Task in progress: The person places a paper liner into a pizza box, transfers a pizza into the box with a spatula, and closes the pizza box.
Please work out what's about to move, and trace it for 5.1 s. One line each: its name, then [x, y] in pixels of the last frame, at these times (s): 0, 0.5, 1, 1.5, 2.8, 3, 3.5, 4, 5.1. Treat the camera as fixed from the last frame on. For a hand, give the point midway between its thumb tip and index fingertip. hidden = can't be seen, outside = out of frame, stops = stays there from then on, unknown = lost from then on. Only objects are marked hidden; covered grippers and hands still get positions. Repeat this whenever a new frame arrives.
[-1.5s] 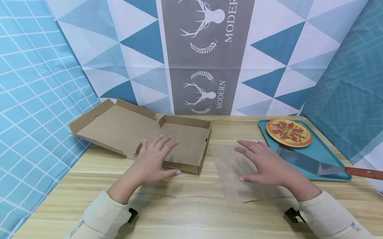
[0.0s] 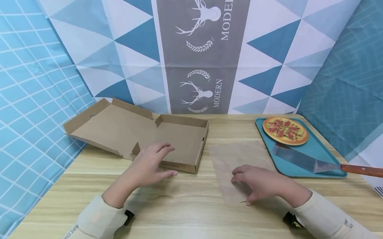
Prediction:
brown paper liner sheet: [241, 167] [241, 164] [238, 155] [232, 151] [233, 143] [233, 143] [229, 143] [221, 138] [212, 142]
left hand: [171, 162] [170, 162] [170, 164] [170, 162] [177, 165] [181, 165] [187, 158] [187, 138] [185, 137]
right hand: [237, 196] [238, 190] [236, 174] [238, 164] [240, 151] [240, 149] [237, 150] [228, 153] [215, 166]

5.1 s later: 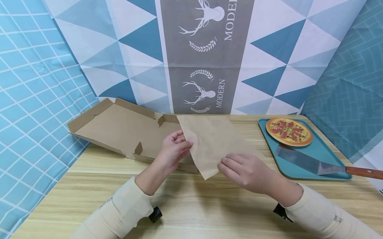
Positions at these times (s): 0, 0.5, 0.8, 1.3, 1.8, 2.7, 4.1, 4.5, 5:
brown paper liner sheet: [215, 142] [212, 145] [214, 146] [212, 148] [207, 146] [193, 141] [194, 140] [196, 139] [199, 135]
left hand: [188, 137] [185, 136] [185, 135] [180, 135] [170, 136] [159, 131] [158, 130] [157, 129] [150, 141]
right hand: [217, 167] [224, 155] [237, 143] [239, 145] [237, 143] [229, 144] [223, 142] [225, 141] [228, 137]

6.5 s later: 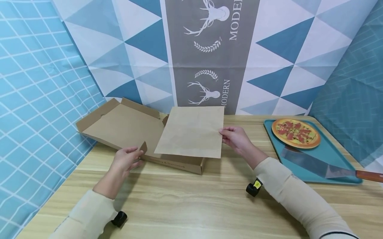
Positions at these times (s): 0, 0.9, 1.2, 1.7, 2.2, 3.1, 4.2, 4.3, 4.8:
brown paper liner sheet: [192, 131] [187, 133] [183, 136] [177, 138] [175, 141] [178, 143] stops
right hand: [217, 131] [208, 129] [203, 131] [195, 131] [197, 130] [183, 153] [191, 158] [191, 158] [188, 153]

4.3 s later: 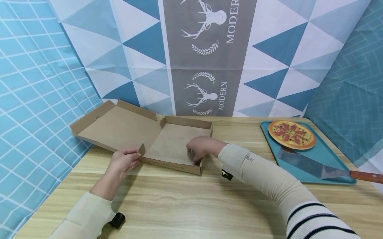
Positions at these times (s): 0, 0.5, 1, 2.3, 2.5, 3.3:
left hand: [134, 154] [134, 151] [143, 150] [178, 150] [183, 149] [201, 155]
right hand: [189, 160] [186, 154] [194, 144] [234, 146] [242, 147] [285, 147]

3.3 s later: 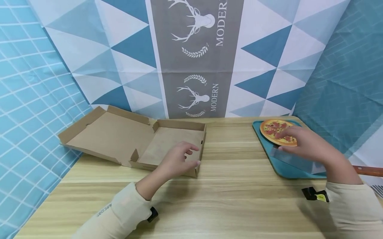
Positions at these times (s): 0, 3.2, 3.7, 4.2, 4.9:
metal spatula with wooden handle: [316, 167] hidden [281, 154] [271, 148] [240, 145]
left hand: [196, 157] [230, 162] [246, 161] [277, 151] [272, 153]

